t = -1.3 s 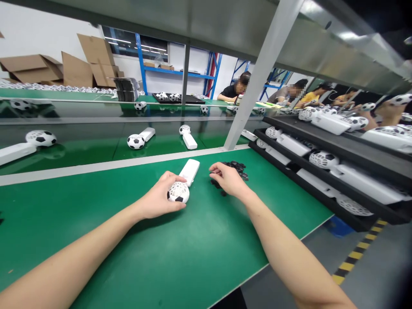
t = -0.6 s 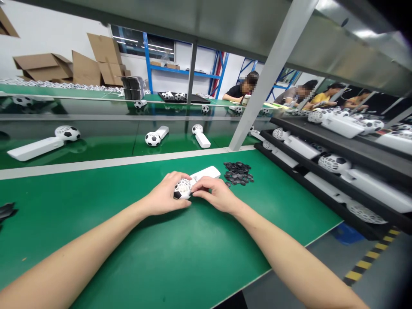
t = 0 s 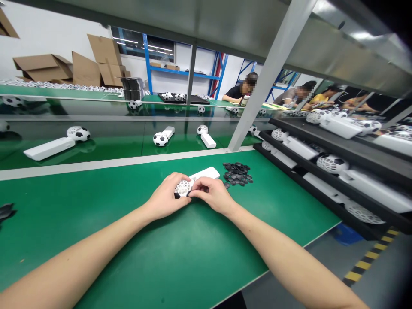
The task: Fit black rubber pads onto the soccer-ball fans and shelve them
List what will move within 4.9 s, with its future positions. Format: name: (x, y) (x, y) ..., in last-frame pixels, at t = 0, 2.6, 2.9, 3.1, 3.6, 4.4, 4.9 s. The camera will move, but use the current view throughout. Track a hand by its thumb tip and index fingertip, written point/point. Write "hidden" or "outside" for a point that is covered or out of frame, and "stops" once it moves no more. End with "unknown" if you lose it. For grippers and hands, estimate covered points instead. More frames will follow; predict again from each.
white soccer-ball handheld fan: (194, 182) (147, 144) stops
white soccer-ball handheld fan: hidden (35, 134) (46, 130) (70, 131) (172, 189) (180, 183) (182, 185)
black rubber pad: hidden hidden hidden (209, 170) (203, 175) (194, 187) (191, 189)
left hand: (189, 197)/(191, 182) (43, 142)/(20, 142) (48, 135)/(36, 142) (56, 136)/(52, 145) (156, 203)/(156, 188) (197, 189)/(189, 173) (196, 191)/(192, 177)
right hand: (191, 194)/(194, 193) (208, 178)/(205, 176) (210, 174)/(206, 173) (207, 173)/(204, 170) (206, 177)/(204, 177) (195, 189)/(196, 188) (194, 191)/(191, 178)

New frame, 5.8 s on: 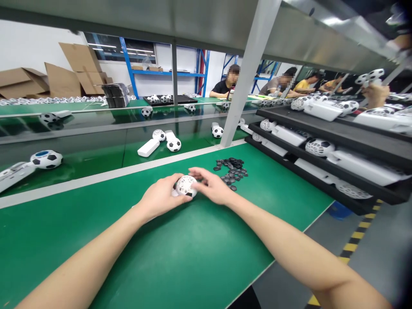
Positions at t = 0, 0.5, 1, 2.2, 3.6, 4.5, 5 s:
white soccer-ball handheld fan: (178, 189) (169, 190) (167, 187) (167, 183) (177, 180) (182, 182) (182, 182)
black rubber pad: (189, 194) (175, 196) (174, 193) (174, 192) hidden hidden hidden
left hand: (190, 197)/(188, 179) (168, 195)/(182, 179) (166, 192)/(181, 178) (190, 195)/(184, 181) (180, 205)/(189, 182) (189, 206)/(198, 179) (191, 206)/(192, 176)
right hand: (193, 182)/(189, 169) (202, 179)/(199, 178) (195, 184)/(191, 179) (185, 189)/(184, 179) (196, 186)/(195, 186) (186, 202)/(192, 189) (185, 200)/(191, 191)

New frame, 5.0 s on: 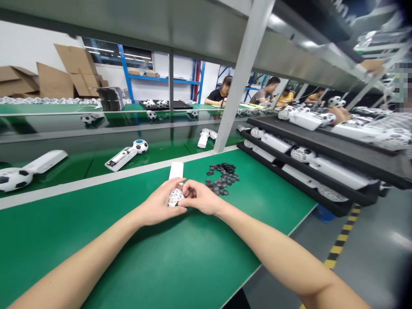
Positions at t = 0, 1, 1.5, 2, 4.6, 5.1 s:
white soccer-ball handheld fan: (176, 186) (183, 185) (183, 186) (185, 184) (204, 136) (204, 136)
left hand: (184, 210)/(186, 180) (176, 203)/(178, 185) (176, 205)/(180, 187) (179, 204)/(180, 187) unknown
right hand: (178, 204)/(184, 196) (205, 172)/(199, 171) (182, 196)/(178, 199) (178, 196)/(181, 194) (208, 189)/(202, 181) (198, 185)/(197, 183)

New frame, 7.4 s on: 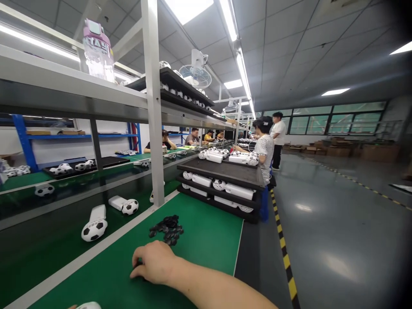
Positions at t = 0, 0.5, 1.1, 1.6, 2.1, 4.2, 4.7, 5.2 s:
right hand: (130, 279)/(133, 270) (122, 279)/(125, 276) (116, 292)/(115, 292) outside outside (133, 269)/(130, 266) (124, 284)/(122, 285) (113, 301)/(115, 300)

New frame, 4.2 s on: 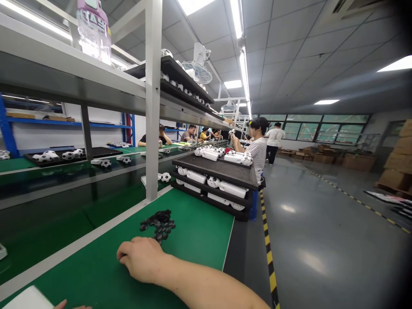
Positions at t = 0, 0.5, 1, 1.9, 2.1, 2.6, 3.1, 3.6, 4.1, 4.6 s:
black rubber pad: hidden hidden hidden hidden hidden (103, 308) outside outside outside outside
right hand: (121, 263)/(118, 260) (111, 278)/(108, 279) (98, 295)/(100, 294) outside/(133, 291) (136, 306)/(136, 307) (105, 302)/outside outside outside (140, 231)/(137, 229) (146, 238)/(144, 236)

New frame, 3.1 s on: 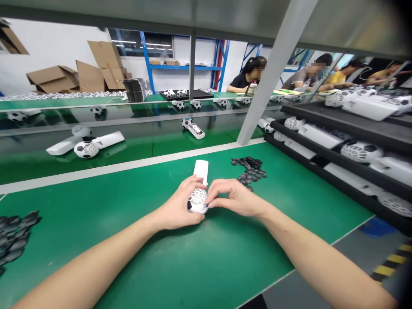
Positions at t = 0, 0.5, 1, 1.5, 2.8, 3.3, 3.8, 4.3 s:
white soccer-ball handheld fan: (199, 189) (198, 187) (199, 188) (193, 180) (199, 182) stops
black rubber pad: (207, 206) (200, 207) (199, 207) (187, 196) (183, 195) stops
black rubber pad: hidden hidden hidden hidden (206, 193) (207, 184) (206, 189) (197, 194)
left hand: (201, 217)/(207, 192) (204, 215)/(206, 191) (200, 212)/(204, 190) (191, 199)/(195, 180) (190, 200)/(196, 182) (195, 200)/(196, 181) stops
right hand: (208, 205)/(206, 207) (201, 211)/(211, 199) (232, 162)/(229, 160) (236, 169)/(234, 168) (209, 192)/(202, 191) (212, 184)/(207, 184) (207, 188)/(205, 187) (198, 193)/(199, 193)

